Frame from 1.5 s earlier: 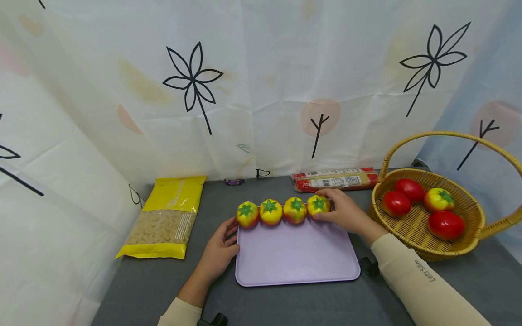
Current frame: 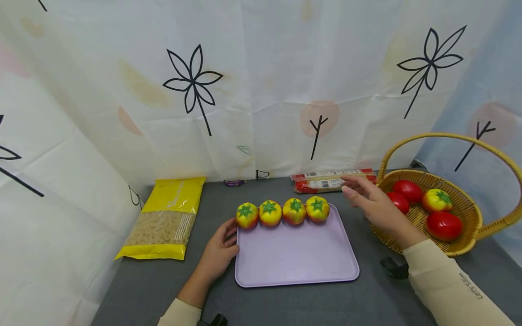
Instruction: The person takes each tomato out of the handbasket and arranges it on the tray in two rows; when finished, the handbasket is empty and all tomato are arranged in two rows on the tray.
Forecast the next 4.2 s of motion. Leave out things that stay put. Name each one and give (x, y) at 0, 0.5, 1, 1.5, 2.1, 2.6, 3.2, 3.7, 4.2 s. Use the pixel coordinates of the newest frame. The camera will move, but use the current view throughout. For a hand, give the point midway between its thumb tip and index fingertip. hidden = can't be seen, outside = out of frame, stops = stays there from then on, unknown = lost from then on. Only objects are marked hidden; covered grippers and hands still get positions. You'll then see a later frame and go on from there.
yellow-red tomato: (397, 203) (397, 203) (397, 203) (397, 203) (395, 208) (398, 206) (397, 201) (389, 196) (359, 201)
right hand: (342, 184) (376, 179) (401, 183) (397, 191) (390, 206) (391, 202) (393, 198) (387, 194) (359, 201)

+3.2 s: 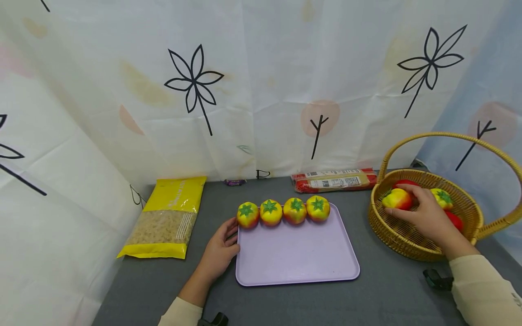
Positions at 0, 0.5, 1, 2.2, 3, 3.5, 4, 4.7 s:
yellow-red tomato: (397, 200) (389, 195) (360, 200) (283, 236) (259, 243) (254, 240) stops
right hand: (394, 198) (387, 193) (360, 200) (281, 237) (258, 244) (253, 241) stops

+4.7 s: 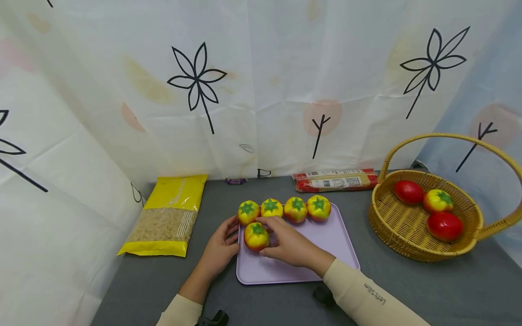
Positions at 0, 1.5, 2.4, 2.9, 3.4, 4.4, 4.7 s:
yellow-red tomato: (445, 225) (445, 225) (445, 225) (445, 225) (443, 227) (410, 218) (408, 218)
right hand: (256, 237) (328, 204) (400, 194) (437, 191) (452, 192) (405, 216) (403, 218)

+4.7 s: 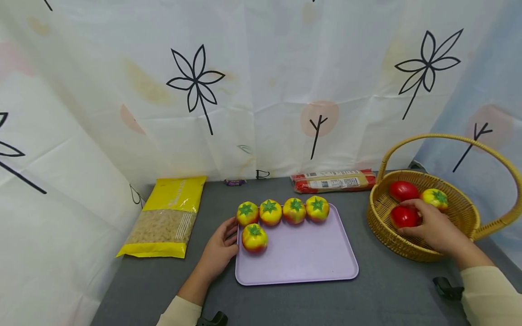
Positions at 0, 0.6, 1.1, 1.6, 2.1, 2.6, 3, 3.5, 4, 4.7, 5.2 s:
yellow-red tomato: (405, 216) (411, 210) (409, 206) (379, 210) (339, 222) (305, 233) (290, 236) (281, 237) stops
right hand: (401, 218) (409, 208) (406, 204) (379, 209) (338, 222) (303, 234) (288, 237) (279, 238) (277, 238) (275, 237) (280, 231)

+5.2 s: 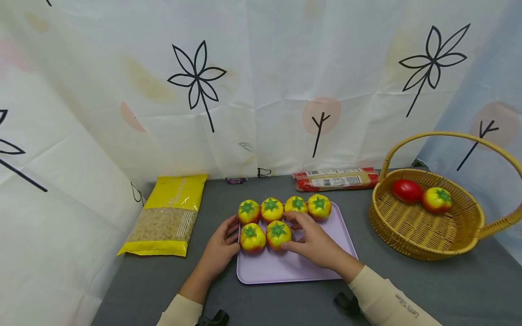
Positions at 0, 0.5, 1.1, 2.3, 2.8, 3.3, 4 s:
right hand: (282, 229) (304, 210) (357, 185) (442, 171) (446, 181) (432, 191) (428, 194)

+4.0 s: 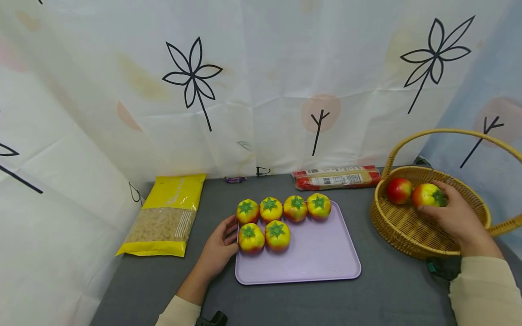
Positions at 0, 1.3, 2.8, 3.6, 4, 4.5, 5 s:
yellow-red tomato: (429, 198) (406, 187) (322, 217) (308, 232) (306, 234) stops
right hand: (430, 193) (406, 181) (321, 217) (306, 231) (305, 234) (304, 232) (309, 225)

